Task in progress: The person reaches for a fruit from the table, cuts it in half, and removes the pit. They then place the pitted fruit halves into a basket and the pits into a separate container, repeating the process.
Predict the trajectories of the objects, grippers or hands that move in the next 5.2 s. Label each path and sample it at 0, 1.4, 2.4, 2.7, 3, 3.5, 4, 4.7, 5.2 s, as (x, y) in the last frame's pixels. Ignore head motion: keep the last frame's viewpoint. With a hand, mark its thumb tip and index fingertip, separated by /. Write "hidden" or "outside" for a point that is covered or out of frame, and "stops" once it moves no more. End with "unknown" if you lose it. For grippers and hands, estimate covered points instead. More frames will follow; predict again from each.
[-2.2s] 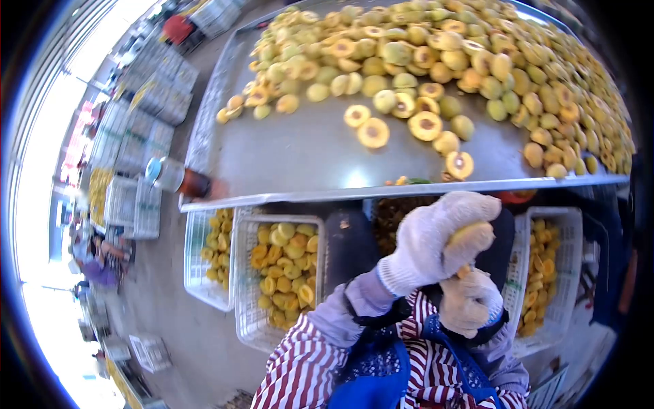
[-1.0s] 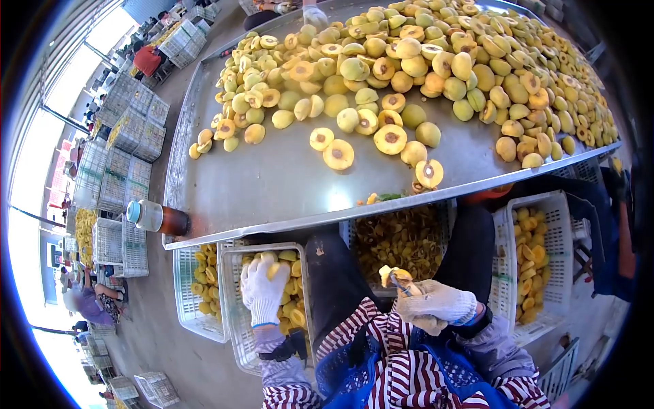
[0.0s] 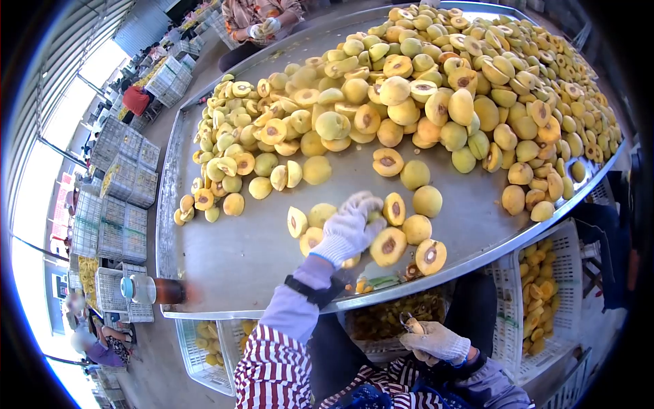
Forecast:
pitting knife with wooden handle: (412, 325) (410, 364) (383, 383) (373, 390) (363, 395) (371, 400) (376, 408) outside (375, 401)
yellow-orange peach half: hidden (378, 374) (354, 392) (310, 395) (326, 398) outside (372, 400) (315, 380) hidden
yellow peach half: (349, 259) (338, 282) stops
large yellow peach half: (388, 246) (392, 262) stops
yellow peach half with dark pit: (394, 209) (385, 224) stops
left hand: (381, 222)/(376, 204) (394, 387)/(392, 348) outside/(360, 373) (273, 392)/(300, 357) (281, 397)/(327, 354) outside/(351, 378) (371, 393)/(379, 367) (272, 374)/(309, 343) (330, 284)/(321, 257)
right hand: (402, 340)/(411, 345) (391, 369)/(394, 369) (393, 366)/(389, 352) (364, 406)/(368, 402) outside/(361, 396) outside/(360, 398) outside outside outside

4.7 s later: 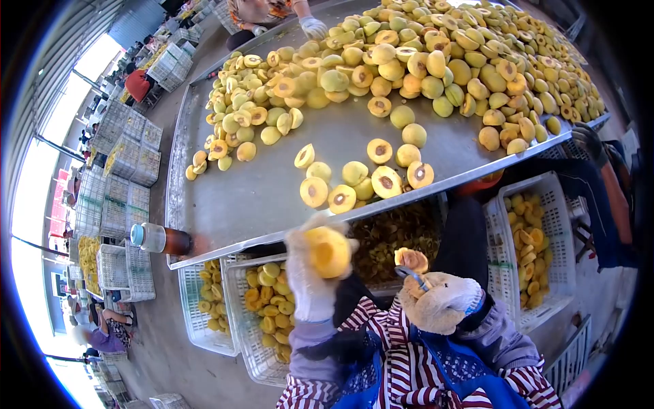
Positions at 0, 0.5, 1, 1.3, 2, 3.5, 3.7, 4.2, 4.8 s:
pitting knife with wooden handle: (417, 279) (385, 273) (385, 251) (379, 248) (380, 257) (382, 279) (382, 264) (396, 234) (388, 251)
yellow peach half: (342, 199) (342, 199) (345, 195) (340, 211) (366, 236) hidden hidden hidden hidden
pale yellow-green peach half: (355, 173) (355, 173) (355, 173) (355, 173) (355, 173) (355, 173) (357, 173) (359, 205) (371, 237)
left hand: (290, 234)/(321, 220) (336, 190)/(328, 166) (352, 198)/(338, 181) (334, 206)/(344, 184) (339, 240)/(349, 206) (293, 233)/(281, 224) (366, 184)/(353, 162) (334, 176)/(363, 173) (361, 235)/(370, 204)
right hand: (418, 305)/(415, 316) (377, 294)/(388, 304) (371, 273)/(379, 274) (366, 269)/(363, 262) (365, 277)/(373, 266) (379, 302)/(390, 315) (376, 289)/(390, 299) (381, 249)/(380, 249) (375, 268)/(374, 265)

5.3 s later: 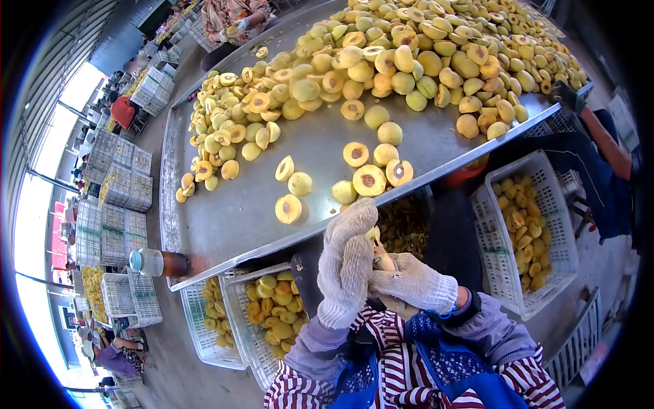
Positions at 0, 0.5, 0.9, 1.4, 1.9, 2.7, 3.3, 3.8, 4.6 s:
pitting knife with wooden handle: (383, 258) (383, 255) (390, 254) (389, 256) (389, 257) (397, 278) (400, 269) (390, 260) (399, 250)
pale yellow-green peach half: (372, 236) (379, 231) (381, 233) (383, 235) (385, 238) (405, 253) (290, 267) hidden hidden
greenish peach half: (344, 191) (344, 191) (344, 191) (344, 191) (344, 191) (344, 191) (344, 191) (344, 182) (448, 134)
left hand: (366, 245)/(366, 214) (365, 227)/(371, 207) (381, 229)/(380, 207) (377, 229)/(377, 211) (376, 220)/(383, 211) (400, 258)/(410, 223) (265, 254)/(279, 238) (350, 189)/(341, 166) (373, 181)/(352, 163)
right hand: (365, 282)/(369, 286) (368, 281)/(368, 287) (374, 275)/(375, 283) (376, 277)/(379, 292) (376, 275)/(385, 292) (394, 282)/(408, 295) (391, 291)/(393, 301) (379, 277)/(382, 275) (389, 264)/(389, 263)

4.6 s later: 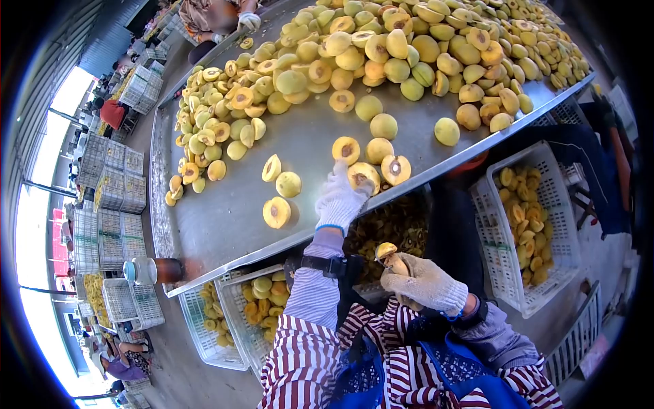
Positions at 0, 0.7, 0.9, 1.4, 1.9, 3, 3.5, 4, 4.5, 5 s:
pitting knife with wooden handle: (394, 263) (387, 268) (381, 275) (386, 269) (387, 275) (399, 273) (401, 285) (385, 315) (406, 240) (432, 203)
large yellow peach half: (363, 179) (351, 222) (360, 234) (360, 248) (373, 249) (385, 247) (398, 256) (366, 256) hidden hidden
small orange peach half: (342, 100) (342, 100) (342, 100) (342, 100) (342, 100) (342, 100) (342, 100) (342, 100) (342, 100) (319, 124)
left hand: (365, 181)/(343, 161) (360, 220)/(341, 206) (372, 235)/(345, 214) (324, 244)/(343, 218) (359, 256)/(352, 220) (396, 242)/(391, 218) (412, 261)/(410, 227) (327, 233)/(356, 213) (280, 251)/(265, 235) (387, 101)/(363, 81)
right hand: (383, 280)/(384, 276) (381, 282)/(396, 269) (376, 288)/(393, 274) (375, 290)/(382, 274) (371, 295)/(368, 285) (386, 294)/(389, 303) (397, 296)/(402, 313) (383, 339)/(377, 342) (403, 262)/(410, 267) (431, 222)/(439, 234)

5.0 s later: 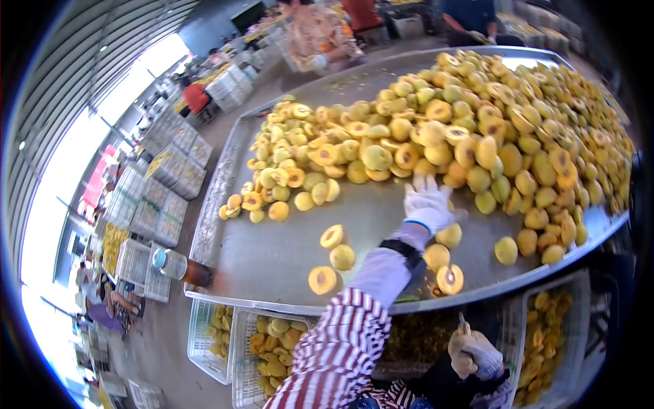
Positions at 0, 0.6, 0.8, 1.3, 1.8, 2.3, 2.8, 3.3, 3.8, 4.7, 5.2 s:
pitting knife with wooden handle: (463, 326) (462, 327) (461, 329) (457, 335) (401, 382) (379, 398) outside outside outside (383, 364) (367, 381)
yellow peach half with dark pit: (404, 251) (404, 251) (404, 251) (404, 251) (404, 251) (404, 251) (404, 251) (404, 251) (404, 251) (376, 341) (349, 365)
small orange peach half: (389, 220) (356, 232) (343, 247) stops
yellow-green peach half: hidden hidden hidden (362, 278) (376, 360) (356, 384) (383, 403) outside (329, 379) hidden hidden
pale yellow peach half: (449, 234) (404, 262) (399, 264) stops
left hand: (461, 214)/(445, 185) (396, 249)/(390, 233) (371, 275)/(376, 253) (350, 273)/(363, 260) (363, 362)/(379, 333) (316, 377)/(349, 352) (366, 405)/(382, 380) outside/(402, 403) (302, 359)/(334, 349) (377, 352)/(378, 319) (316, 355)/(354, 336)
right hand: (455, 343)/(456, 355) (457, 338)/(459, 350) (457, 339)/(458, 350) (453, 341)/(451, 352) (384, 395)/(385, 392) outside/(372, 398) outside outside outside (370, 380)/(379, 376) (348, 393)/(358, 383)

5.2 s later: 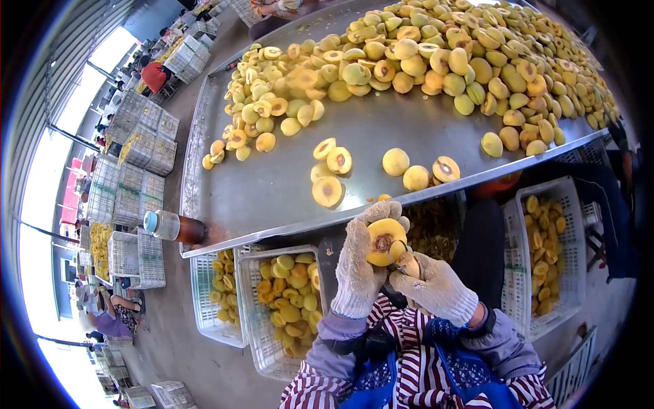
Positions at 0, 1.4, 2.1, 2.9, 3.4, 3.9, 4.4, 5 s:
pitting knife with wooden handle: (406, 262) (408, 266) (414, 300) (430, 244) (426, 236) (422, 247) (435, 259) (427, 268)
yellow peach half with dark pit: (385, 242) (401, 243) (392, 245) hidden hidden hidden hidden hidden
pale yellow peach half: (395, 162) (395, 162) (395, 162) (399, 168) (400, 209) (418, 225) (416, 239) (435, 247)
left hand: (354, 225)/(383, 206) (379, 245)/(387, 214) (364, 216)/(398, 215) (408, 175)/(405, 153) (377, 187)/(400, 176) (406, 210)/(414, 191) (437, 220)/(438, 205) (431, 221)/(446, 216)
right hand: (392, 279)/(396, 270) (393, 283)/(394, 277) (413, 321)/(413, 329) (419, 265)/(427, 272) (413, 250)/(410, 252) (407, 262)/(406, 260) (422, 280)/(435, 294) (421, 287)/(423, 302)

